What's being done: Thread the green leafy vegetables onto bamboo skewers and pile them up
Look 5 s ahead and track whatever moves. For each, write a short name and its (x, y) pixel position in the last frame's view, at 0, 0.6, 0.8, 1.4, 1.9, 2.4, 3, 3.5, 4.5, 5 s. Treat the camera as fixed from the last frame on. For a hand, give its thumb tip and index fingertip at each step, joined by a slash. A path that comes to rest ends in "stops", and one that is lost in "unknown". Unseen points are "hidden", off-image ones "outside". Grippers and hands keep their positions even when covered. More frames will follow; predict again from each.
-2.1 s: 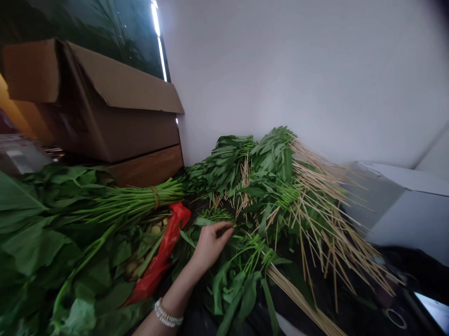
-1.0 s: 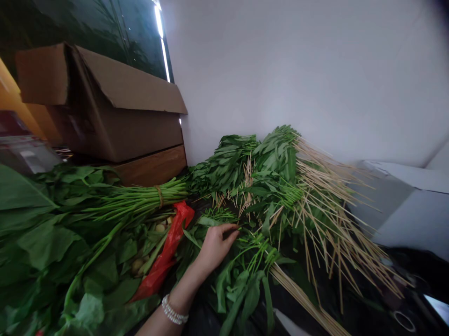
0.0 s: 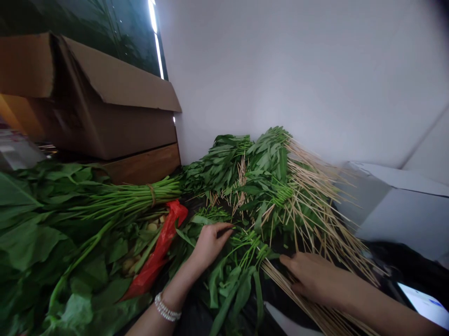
leafy green sprig: (205, 221) (204, 221) (204, 221) (220, 233) (224, 236) (223, 241) (223, 246) (223, 246) hidden hidden
left hand: (232, 231)/(237, 227) (231, 228)/(235, 224) (230, 225)/(232, 221) (225, 218)/(222, 218) (230, 226)/(229, 221) (233, 228)/(230, 224) (235, 232)/(231, 228) (235, 232)/(232, 229) (224, 218)/(226, 217) (221, 236)/(223, 226)
right hand: (300, 276)/(283, 267) (274, 259)/(269, 241) (274, 265)/(273, 259) (274, 260)/(268, 259) (276, 263)/(267, 253) (274, 265)/(264, 255) stops

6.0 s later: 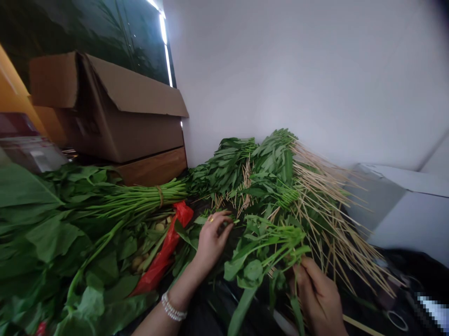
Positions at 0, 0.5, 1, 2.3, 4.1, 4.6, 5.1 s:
bamboo skewer threaded with leafy greens: (291, 243) (261, 250) (260, 250) (259, 250) hidden hidden hidden
leafy green sprig: (202, 221) (197, 229) (199, 230) (231, 249) hidden hidden hidden
leafy green sprig: hidden hidden hidden hidden (199, 226) (196, 227) (191, 239)
left hand: (231, 225)/(233, 225) (234, 223)/(234, 219) (238, 227)/(239, 223) (244, 239)/(241, 237) (222, 231)/(223, 216) (220, 234)/(222, 225) (230, 224)/(235, 221)
right hand: (294, 269)/(294, 284) (274, 271)/(265, 271) (273, 270)/(263, 270) (275, 273)/(260, 260) unknown

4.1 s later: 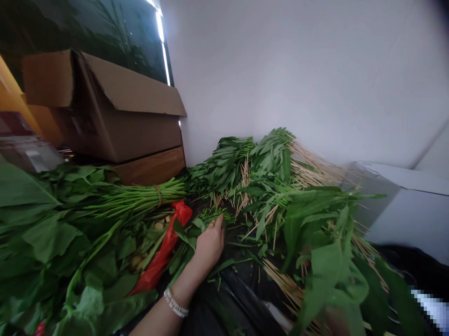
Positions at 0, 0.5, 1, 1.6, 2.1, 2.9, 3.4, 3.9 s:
bamboo skewer threaded with leafy greens: hidden hidden hidden (267, 232) (251, 236) stops
leafy green sprig: (198, 225) (195, 226) (190, 237) stops
left hand: (221, 230)/(222, 215) (220, 233)/(222, 224) (229, 222)/(234, 219) (222, 214)/(223, 211) (225, 216)/(225, 212) (227, 218)/(227, 214) stops

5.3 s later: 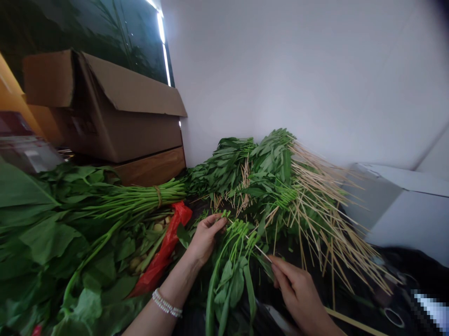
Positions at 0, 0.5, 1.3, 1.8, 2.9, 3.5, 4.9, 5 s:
leafy green sprig: (189, 235) (190, 235) (190, 237) (214, 270) (214, 269) (213, 271) hidden hidden
left hand: (227, 220)/(224, 217) (229, 221)/(226, 220) (228, 219)/(230, 215) (225, 229)/(236, 214) (227, 219)/(227, 217) (227, 220)/(228, 221) (235, 225)/(234, 226) (234, 223)/(234, 218)

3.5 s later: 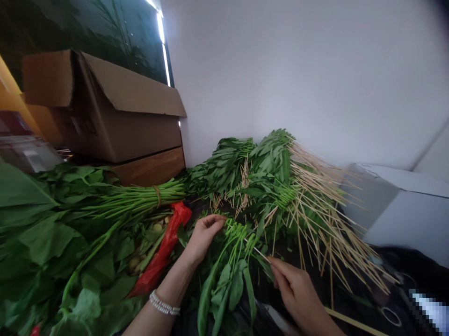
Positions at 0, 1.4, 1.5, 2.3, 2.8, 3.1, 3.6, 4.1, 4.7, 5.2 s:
bamboo skewer threaded with leafy greens: (248, 242) (250, 243) (250, 239) (243, 243) (240, 242) (242, 242) (236, 235) (289, 202) (266, 209) (267, 129)
left hand: (226, 220)/(227, 221) (234, 225)/(234, 226) (233, 223)/(233, 218) (245, 243)/(230, 205) (245, 241)/(229, 207) (248, 244)/(234, 207) (243, 233)/(228, 203) (212, 208)/(211, 200) (226, 220)/(228, 218) (230, 225)/(233, 225)
right hand: (273, 268)/(262, 261) (276, 268)/(265, 259) (276, 267)/(264, 256) (274, 273)/(258, 257) (272, 273)/(256, 256) (274, 271)/(258, 253) (277, 268)/(262, 249) (309, 252)/(301, 240) (301, 239)/(292, 234) (291, 147)/(284, 146)

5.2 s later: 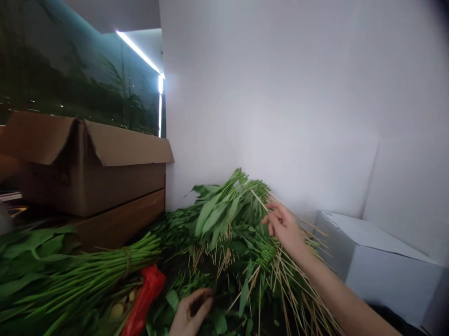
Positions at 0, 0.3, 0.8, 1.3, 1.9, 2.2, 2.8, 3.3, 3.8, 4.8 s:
bamboo skewer threaded with leafy greens: (249, 189) (271, 191) stops
bunch of loose leafy greens: (188, 287) (188, 287) (188, 287) (188, 287) (188, 287) (188, 287) (188, 287) (199, 326) (207, 315) (213, 271)
left hand: (215, 301)/(217, 298) (218, 303)/(218, 297) (232, 331)/(231, 322) outside outside outside (188, 305)/(197, 301) (198, 308)/(200, 277) outside (211, 272)/(212, 263)
right hand: (270, 212)/(265, 208) (276, 195)/(277, 195) (333, 286)/(315, 272) outside outside outside outside outside outside outside

